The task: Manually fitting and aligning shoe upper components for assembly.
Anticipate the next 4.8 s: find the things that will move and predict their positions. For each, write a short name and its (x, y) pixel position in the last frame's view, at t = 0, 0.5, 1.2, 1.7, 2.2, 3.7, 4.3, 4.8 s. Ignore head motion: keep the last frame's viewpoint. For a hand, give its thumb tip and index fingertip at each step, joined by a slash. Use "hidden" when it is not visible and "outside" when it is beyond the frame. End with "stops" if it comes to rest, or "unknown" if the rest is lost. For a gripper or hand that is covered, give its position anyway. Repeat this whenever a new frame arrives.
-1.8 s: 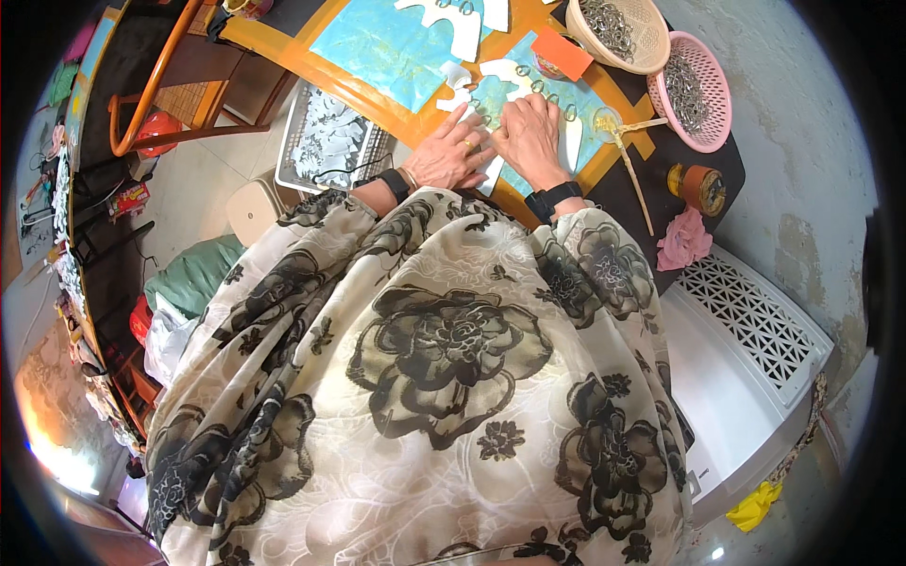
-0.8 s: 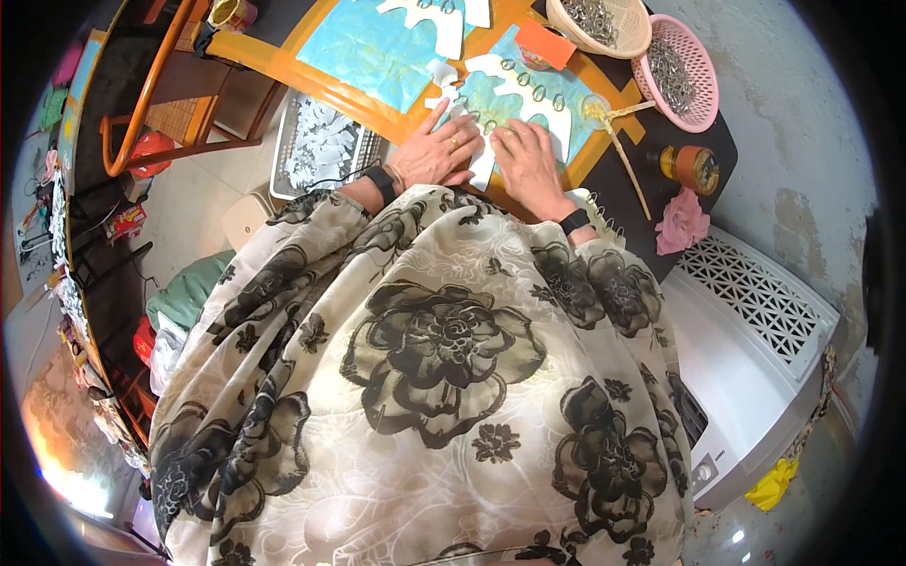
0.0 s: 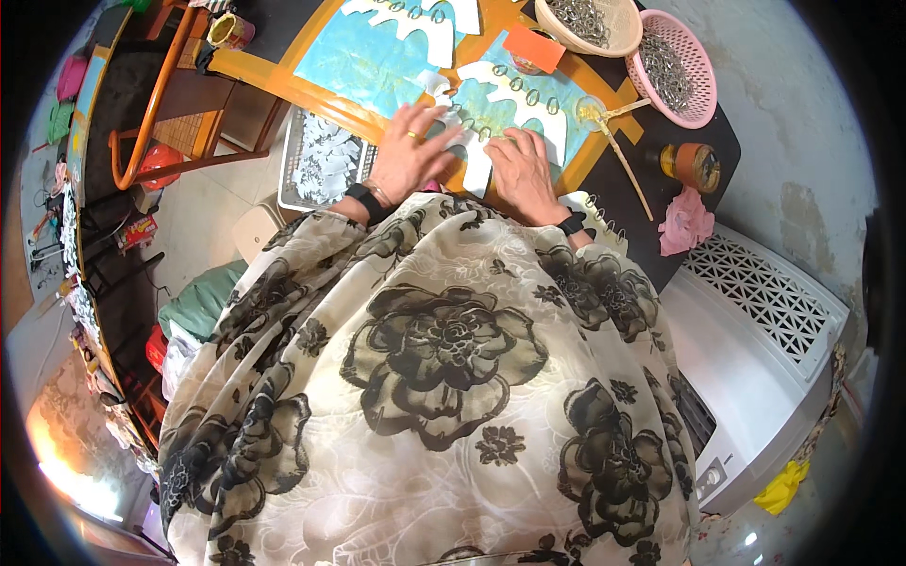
white scalloped shoe upper piece with metal rings: (469, 143) (465, 132) (491, 137) (483, 135) (483, 128) (483, 114) (488, 103) (484, 106)
left hand: (447, 158)/(456, 131) (452, 93)/(445, 98) (493, 118)/(477, 128) (477, 78)/(482, 99) (480, 106)/(483, 113) (486, 113)/(498, 106) (496, 110)/(501, 105) (491, 116)/(499, 109)
right hand: (496, 165)/(491, 151) (493, 172)/(488, 157) (499, 88)/(493, 102) (495, 104)/(484, 116) (491, 107)/(483, 114) (520, 109)/(524, 91) (513, 115)/(511, 100) (505, 112)/(509, 113)

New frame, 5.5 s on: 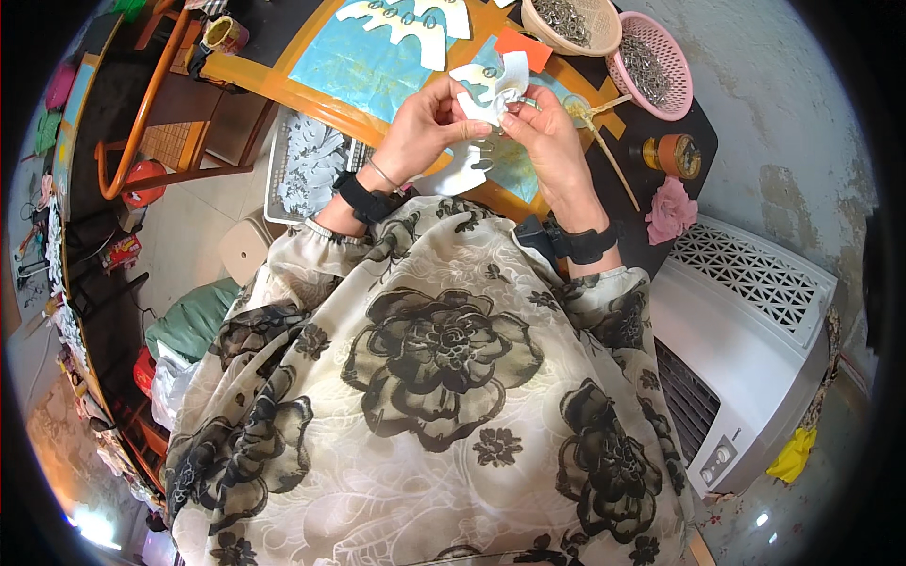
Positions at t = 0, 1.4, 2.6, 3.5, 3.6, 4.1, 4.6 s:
white scalloped shoe upper piece with metal rings: (481, 117) (494, 94) (496, 86) (523, 87) (539, 92) (578, 99) (518, 93)
left hand: (487, 124)/(473, 117) (476, 87)/(484, 90) (483, 115)/(483, 109) (483, 114)/(486, 111) (475, 119)/(478, 113) (488, 135)/(496, 125) (463, 81)/(485, 85)
right hand: (499, 110)/(509, 88) (496, 120)/(494, 122) (490, 119)/(494, 136) (518, 119)/(498, 126) (502, 128)/(492, 133) (503, 145)/(492, 139) (507, 151)/(513, 163)

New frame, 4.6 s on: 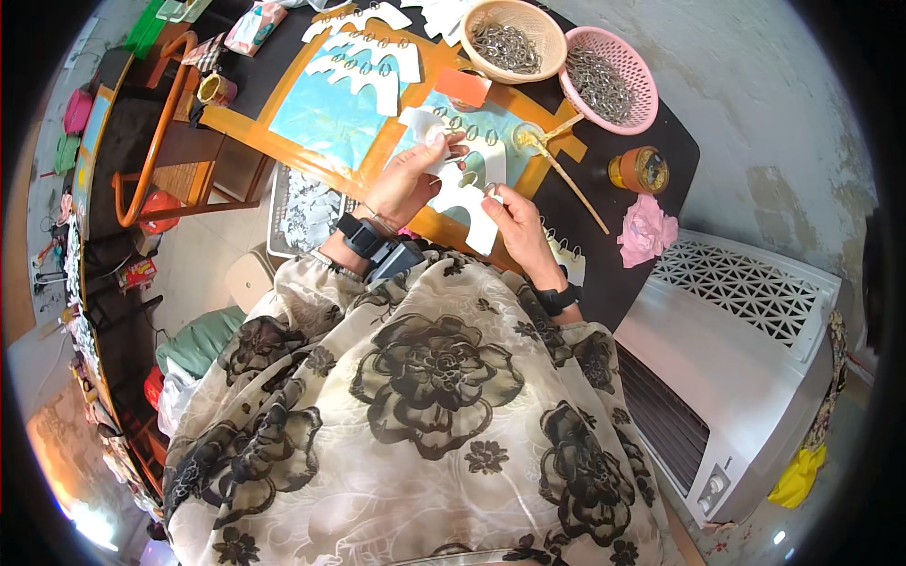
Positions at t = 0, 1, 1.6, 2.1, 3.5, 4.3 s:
white scalloped shoe upper piece with metal rings: (453, 184) (588, 236) (602, 282) (600, 253) stops
white scalloped shoe upper piece with metal rings: (566, 259) (566, 259) (566, 259) (550, 243) (481, 207) (457, 191)
left hand: (437, 137)/(460, 137) (487, 184)/(498, 182) (324, 71)/(311, 64) (370, 118)/(375, 110) (459, 183)/(462, 179) (452, 175)/(451, 166)
right hand: (482, 200)/(489, 211) (626, 258)/(615, 240) (619, 301)/(625, 306) (553, 251)/(567, 226) (488, 189)/(484, 191) (465, 169)/(458, 163)

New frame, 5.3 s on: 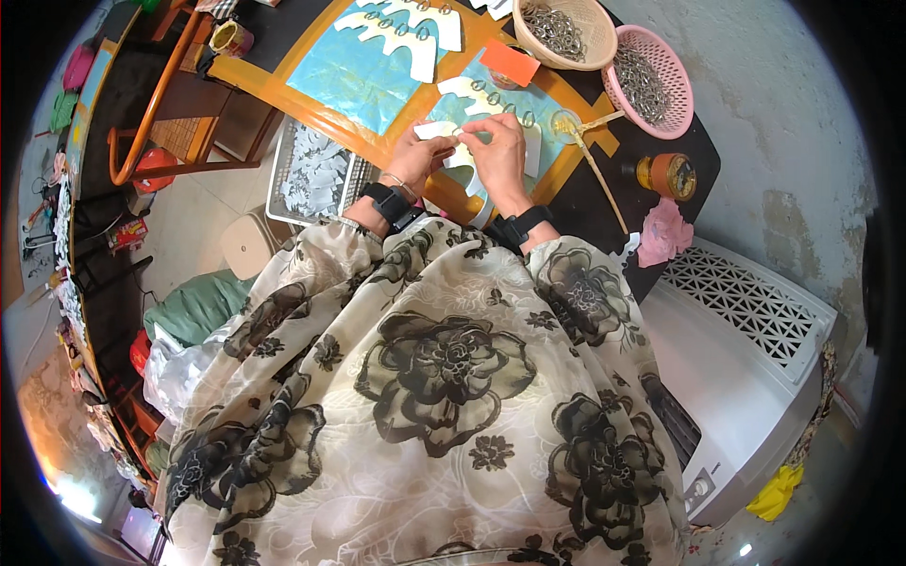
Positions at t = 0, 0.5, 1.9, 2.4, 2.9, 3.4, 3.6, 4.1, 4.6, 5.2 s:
white scalloped shoe upper piece with metal rings: (463, 156) (449, 165) (465, 167) (459, 168) (456, 167) (464, 170) (465, 170) (461, 169) (455, 168) (446, 169)
left hand: (451, 137)/(446, 124) (433, 155)/(430, 126) (443, 153)/(446, 148) (441, 154)/(438, 148) (438, 154)/(435, 147) (436, 154)/(437, 144) (436, 151)/(437, 140) (436, 153)/(431, 148) stops
right hand: (464, 137)/(467, 131) (446, 149)/(448, 150) (462, 158)/(461, 155) (451, 153)/(453, 150) (454, 159)/(454, 157) (459, 154)/(445, 137) (455, 149)/(443, 136) (461, 156)/(446, 149) (458, 166)/(448, 156) (455, 175)/(442, 160)

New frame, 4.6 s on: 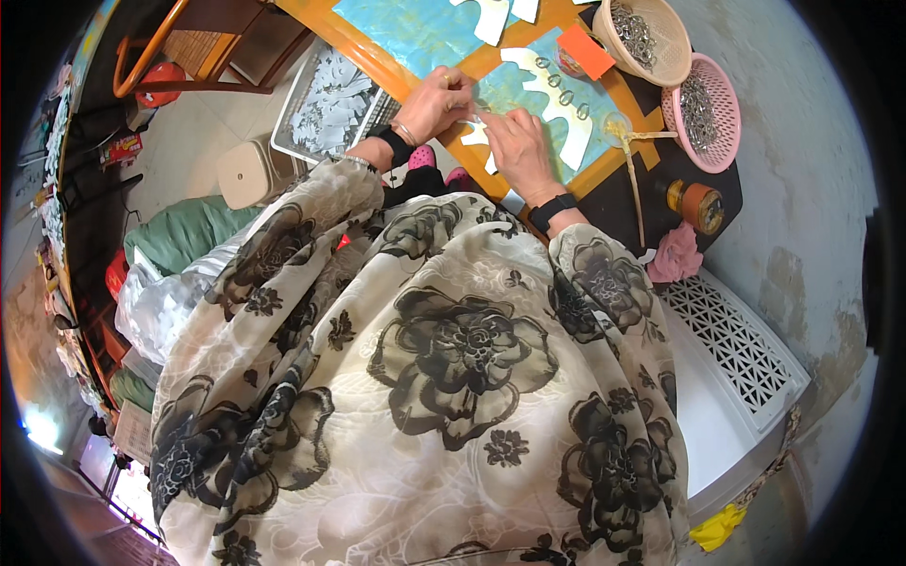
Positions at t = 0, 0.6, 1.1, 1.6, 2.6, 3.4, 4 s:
left hand: (469, 110)/(470, 105) (469, 114)/(461, 106) (464, 116)/(461, 106) (450, 114)/(446, 107) (458, 110)/(448, 104) (455, 103)/(453, 95) (457, 103)/(464, 96)
right hand: (489, 133)/(482, 121) (483, 141)/(474, 124) stops

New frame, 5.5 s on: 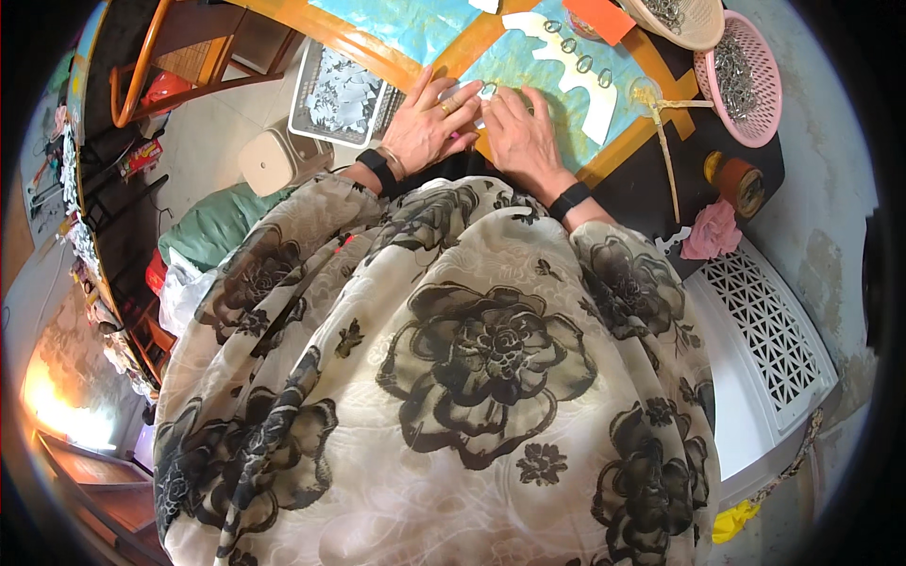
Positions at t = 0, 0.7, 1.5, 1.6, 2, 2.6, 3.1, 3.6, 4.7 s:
white scalloped shoe upper piece with metal rings: (481, 112) (491, 99) (512, 103) (516, 104) (520, 111) (515, 106) (507, 104) (500, 115) (509, 119)
left hand: (470, 136)/(478, 102) (474, 86)/(469, 67) (496, 63)/(496, 54) (502, 90)/(502, 82) (507, 92)/(503, 86) (511, 93)/(502, 79) (504, 93)/(494, 72) (474, 92)/(487, 57) (496, 104)/(504, 98)
right hand: (492, 129)/(489, 104) (493, 117)/(484, 97) (524, 101)/(516, 102) (527, 97)/(520, 101) (526, 94)/(524, 98) (524, 95)/(530, 96) (509, 92)/(515, 86) (498, 95)/(504, 92) (514, 110)/(516, 102)

